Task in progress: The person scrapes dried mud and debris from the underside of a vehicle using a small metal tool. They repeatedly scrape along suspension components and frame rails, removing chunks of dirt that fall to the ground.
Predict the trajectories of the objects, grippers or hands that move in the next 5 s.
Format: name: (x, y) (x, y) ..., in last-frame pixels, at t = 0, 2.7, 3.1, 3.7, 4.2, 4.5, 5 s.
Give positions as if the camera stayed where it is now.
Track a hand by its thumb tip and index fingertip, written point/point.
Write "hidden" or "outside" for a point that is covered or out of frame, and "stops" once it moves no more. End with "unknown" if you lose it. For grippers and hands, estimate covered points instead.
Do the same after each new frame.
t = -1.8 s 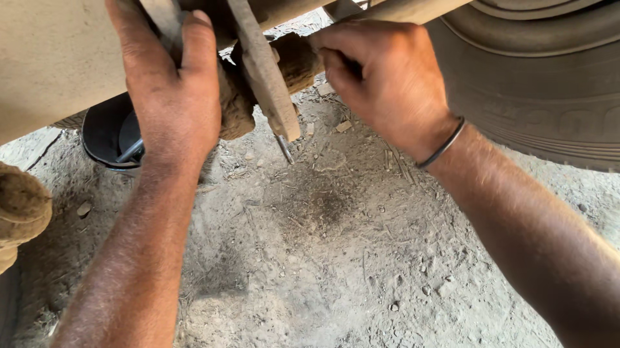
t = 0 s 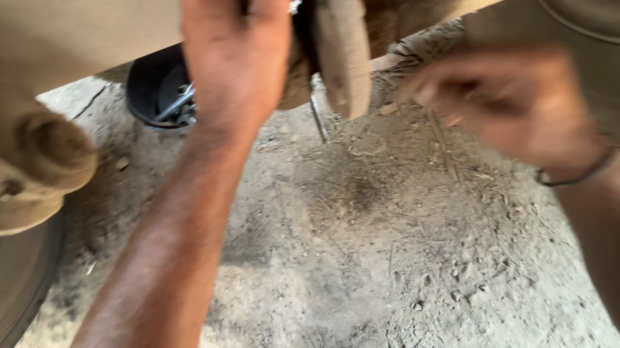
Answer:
small metal scraper: (407, 95) hidden hidden (437, 17) (410, 29) (367, 42) (391, 29)
right hand: (445, 90)/(435, 85) (316, 63)/(313, 76) (439, 43)/(429, 44) (454, 29)/(440, 11) (435, 37)/(409, 34) (400, 32)/(385, 21) (402, 33)/(398, 30)

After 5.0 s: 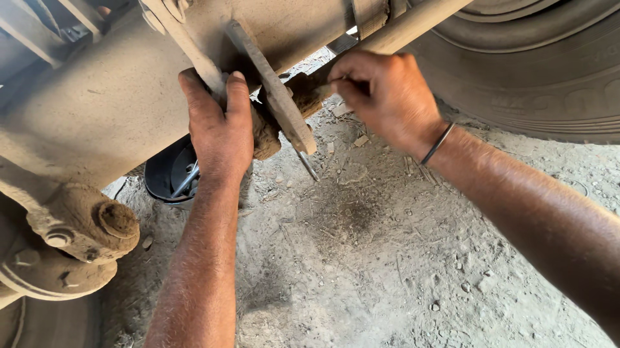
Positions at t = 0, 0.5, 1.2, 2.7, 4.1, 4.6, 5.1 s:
small metal scraper: (324, 90) (309, 96) (319, 109) (315, 118) (326, 85) (316, 93) (320, 90)
left hand: (236, 75)/(202, 66) (235, 77)/(179, 73) (233, 77)/(185, 70) (230, 78)/(181, 67) (234, 77)/(187, 67) (235, 78)/(178, 73) (234, 79)/(178, 74)
right hand: (331, 90)/(328, 89) (325, 88)/(319, 89) (330, 105)/(327, 101) (330, 106)/(326, 103) (337, 78)/(333, 83) (332, 84)/(328, 88) (321, 87)/(317, 92)

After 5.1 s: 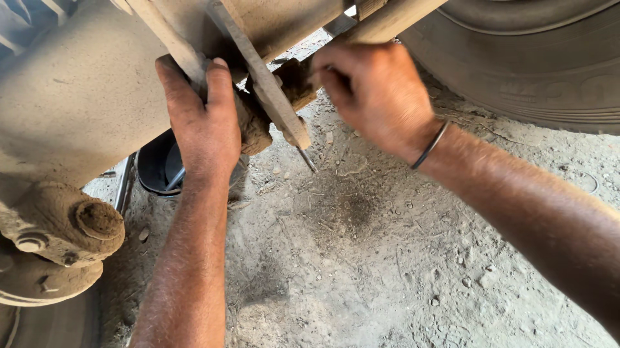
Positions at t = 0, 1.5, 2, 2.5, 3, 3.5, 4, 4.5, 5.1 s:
small metal scraper: (313, 77) (311, 56) hidden hidden hidden (310, 84) (304, 88) (314, 79) (307, 80)
right hand: (314, 73)/(310, 79) (323, 51)/(322, 56) (310, 48)/(307, 52) (303, 67)/(301, 70) (314, 65)/(305, 68) (316, 71)/(307, 77) (318, 66)/(315, 69) (324, 75)/(320, 73) (316, 71)/(313, 65)

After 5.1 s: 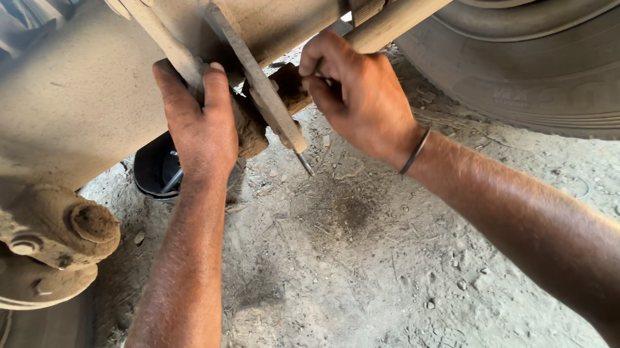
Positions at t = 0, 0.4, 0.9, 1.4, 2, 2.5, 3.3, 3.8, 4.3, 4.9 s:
small metal scraper: (303, 85) (312, 58) (333, 93) (318, 97) (325, 64) (376, 6) (315, 59) (323, 56) (325, 57) (364, 23)
left hand: (214, 68)/(162, 58) (213, 69)/(157, 63) (214, 65)/(157, 61) (217, 66)/(159, 59) (214, 65)/(188, 52) (215, 69)/(190, 61) (225, 66)/(202, 61) (229, 64)/(203, 61) stops
right hand: (313, 76)/(309, 70) (319, 53)/(313, 52) (342, 103)/(336, 100) (331, 90)/(324, 92) (342, 52)/(326, 48) (386, 9)/(367, 6) (343, 58)/(329, 53) (348, 57)/(331, 49) (350, 53)/(334, 46) (370, 33)/(354, 24)

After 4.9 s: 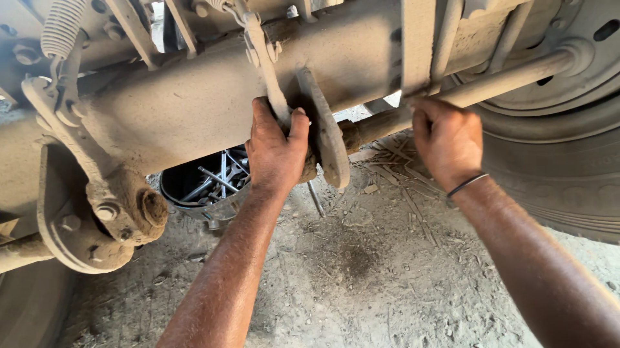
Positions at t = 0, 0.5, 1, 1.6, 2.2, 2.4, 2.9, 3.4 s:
small metal scraper: (408, 106) (395, 115) (364, 130) (386, 122) (383, 128) (384, 121) (409, 113) (571, 66)
left hand: (300, 113)/(278, 106) (298, 113)/(277, 105) (298, 112)/(276, 104) (297, 112)/(277, 105) (295, 113)/(275, 105) (292, 114)/(274, 108) (285, 116)/(269, 108) (285, 118)/(266, 106)
right hand: (411, 114)/(399, 105) (399, 123)/(389, 108) (392, 127)/(383, 118) (394, 127)/(385, 116) (396, 126)/(387, 117) (399, 130)/(390, 119) (433, 116)/(421, 106) (581, 64)/(565, 61)

